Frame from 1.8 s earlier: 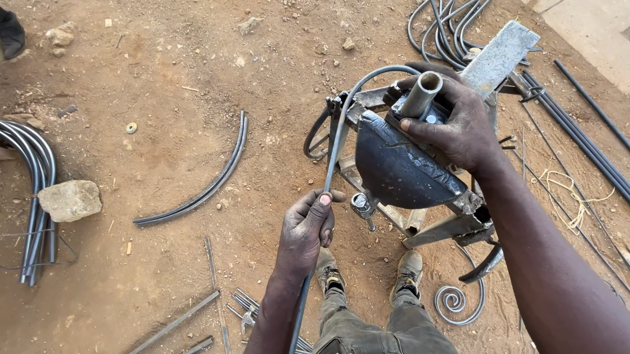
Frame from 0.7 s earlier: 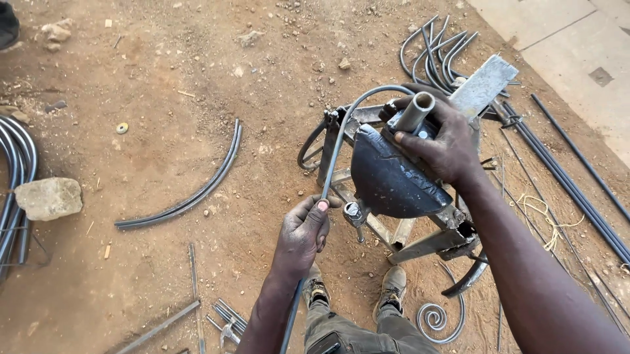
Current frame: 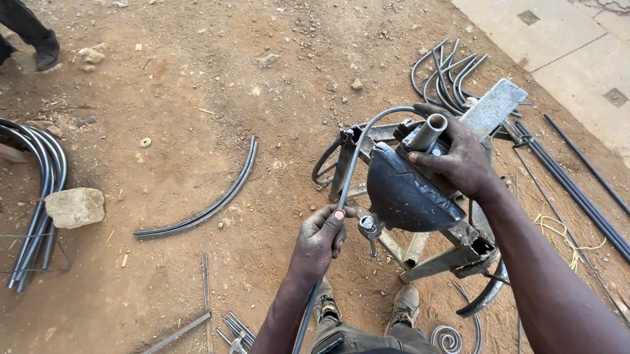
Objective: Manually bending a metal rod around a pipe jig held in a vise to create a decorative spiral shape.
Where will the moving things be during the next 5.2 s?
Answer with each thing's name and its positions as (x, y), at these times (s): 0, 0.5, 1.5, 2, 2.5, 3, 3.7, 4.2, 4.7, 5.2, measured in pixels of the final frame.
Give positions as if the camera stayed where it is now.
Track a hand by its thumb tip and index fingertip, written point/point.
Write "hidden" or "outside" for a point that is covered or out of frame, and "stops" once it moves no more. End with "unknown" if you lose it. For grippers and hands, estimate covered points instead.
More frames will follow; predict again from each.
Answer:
long steel rod with curled end: (351, 169) (351, 167) (351, 166) (351, 168) (353, 173) (357, 177) (362, 183) (365, 184) (366, 178) (359, 177)
left hand: (340, 211)/(354, 213) (340, 211)/(354, 211) (337, 211)/(350, 210) (337, 215)/(347, 208) (339, 217)/(353, 220) (345, 221)/(357, 229) (354, 226)/(367, 235) (357, 229)/(369, 238) (356, 228)/(368, 236) (345, 223)/(358, 231)

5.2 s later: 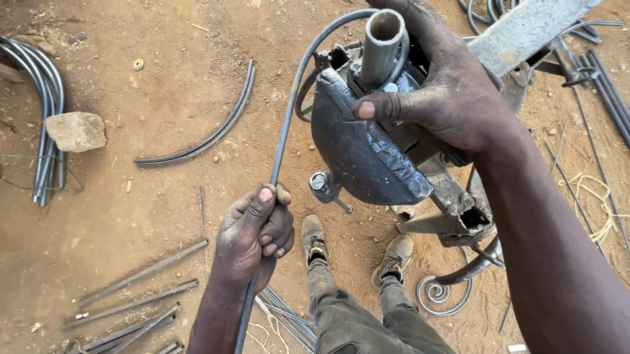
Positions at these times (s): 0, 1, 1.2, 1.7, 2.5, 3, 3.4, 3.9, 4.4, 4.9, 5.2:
long steel rod with curled end: (285, 130) (271, 110) (274, 109) (268, 107) (275, 130) (307, 157) (324, 169) (325, 169) (311, 142) (311, 138) (316, 133)
left hand: (270, 191)/(288, 202) (251, 177)/(266, 196) (251, 180)/(266, 199) (249, 175)/(263, 194) (268, 192)/(289, 205) (311, 212)/(332, 213) (343, 223)/(360, 223) (337, 230)/(357, 225) (316, 230)/(339, 239) (316, 224)/(340, 239) (325, 221)/(349, 236)
right hand: (360, 110)/(375, 9) (387, 32)/(376, 8) (382, 32)/(372, 13) (380, 36)/(375, 9) (389, 27)/(376, 8) (402, 20)/(376, 17) (394, 23)/(371, 25) (408, 19)/(375, 17) (402, 30)/(384, 18) (399, 30)/(392, 12) (400, 28)/(390, 9)

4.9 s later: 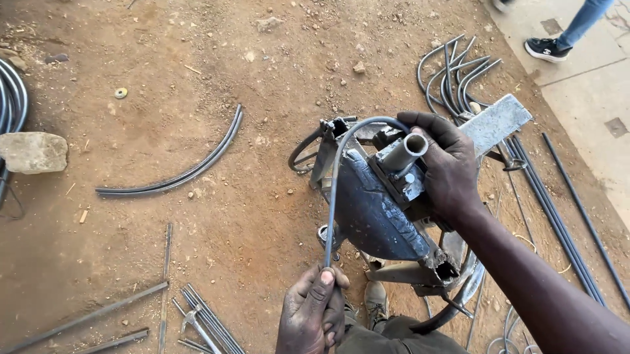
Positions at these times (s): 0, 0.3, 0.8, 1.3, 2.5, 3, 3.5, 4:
long steel rod with curled end: (333, 197) (338, 194) (342, 203) (354, 224) (376, 227) (360, 214) (366, 218) (359, 249)
left hand: (329, 270)/(348, 283) (338, 267)/(356, 281) (347, 267)/(366, 277) (366, 274)/(383, 275) (401, 275)/(413, 268) (388, 270)/(402, 266) (395, 272)/(411, 267) (392, 353)/outside
right hand: (408, 130)/(402, 116) (409, 129)/(401, 114) (410, 126)/(400, 116) (409, 124)/(392, 114) (399, 129)/(384, 117) (410, 130)/(387, 118) (408, 129)/(389, 119) (384, 144)/(366, 117)

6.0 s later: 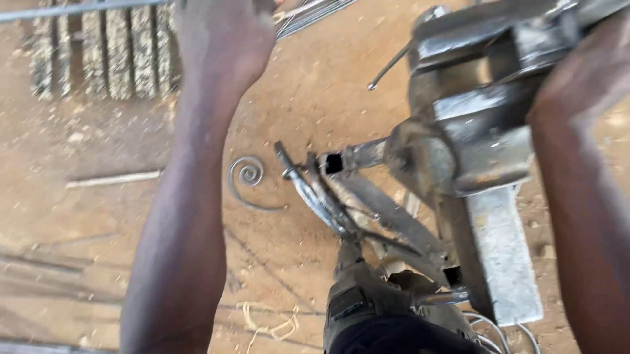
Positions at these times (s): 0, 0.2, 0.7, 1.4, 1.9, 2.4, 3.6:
long steel rod with curled end: (123, 4) outside outside (424, 2) (400, 42) (388, 84) (395, 57)
left hand: (255, 6)/(259, 9) outside/(258, 10) outside/(262, 9) (235, 38)/(240, 50) (235, 121)/(239, 128) (204, 207)/(204, 205) (215, 164)/(210, 170)
right hand: (618, 20)/(596, 20) (613, 13)/(616, 3) outside (606, 20)/(585, 9) (565, 68)/(554, 22) (618, 16)/outside (593, 42)/outside

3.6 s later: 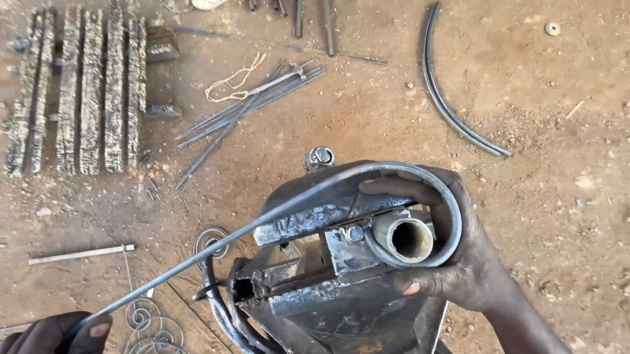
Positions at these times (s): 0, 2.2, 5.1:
long steel rod with curled end: (281, 209) (286, 220) (261, 244)
left hand: (102, 314)/(99, 319) (146, 336)/(153, 347) unknown
right hand: (404, 292)/(401, 180) (324, 180)/(327, 156) (344, 257)/(353, 155)

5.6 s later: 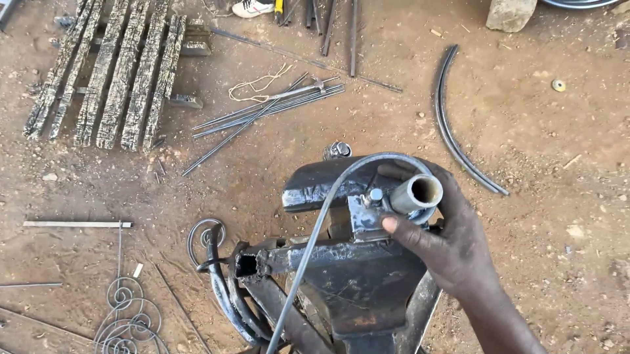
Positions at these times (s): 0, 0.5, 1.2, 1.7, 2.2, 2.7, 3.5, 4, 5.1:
long steel rod with curled end: (321, 216) (318, 229) (326, 280) (329, 278) (343, 287) (329, 268) (366, 308) (383, 313) (364, 284)
right hand: (384, 217)/(392, 170) (369, 197)/(392, 166) (369, 190)/(393, 150) (363, 195)/(386, 154) (349, 191)/(380, 158) (352, 201)/(381, 159) (408, 201)/(391, 158) (406, 217)/(395, 165) (367, 142)/(348, 170)

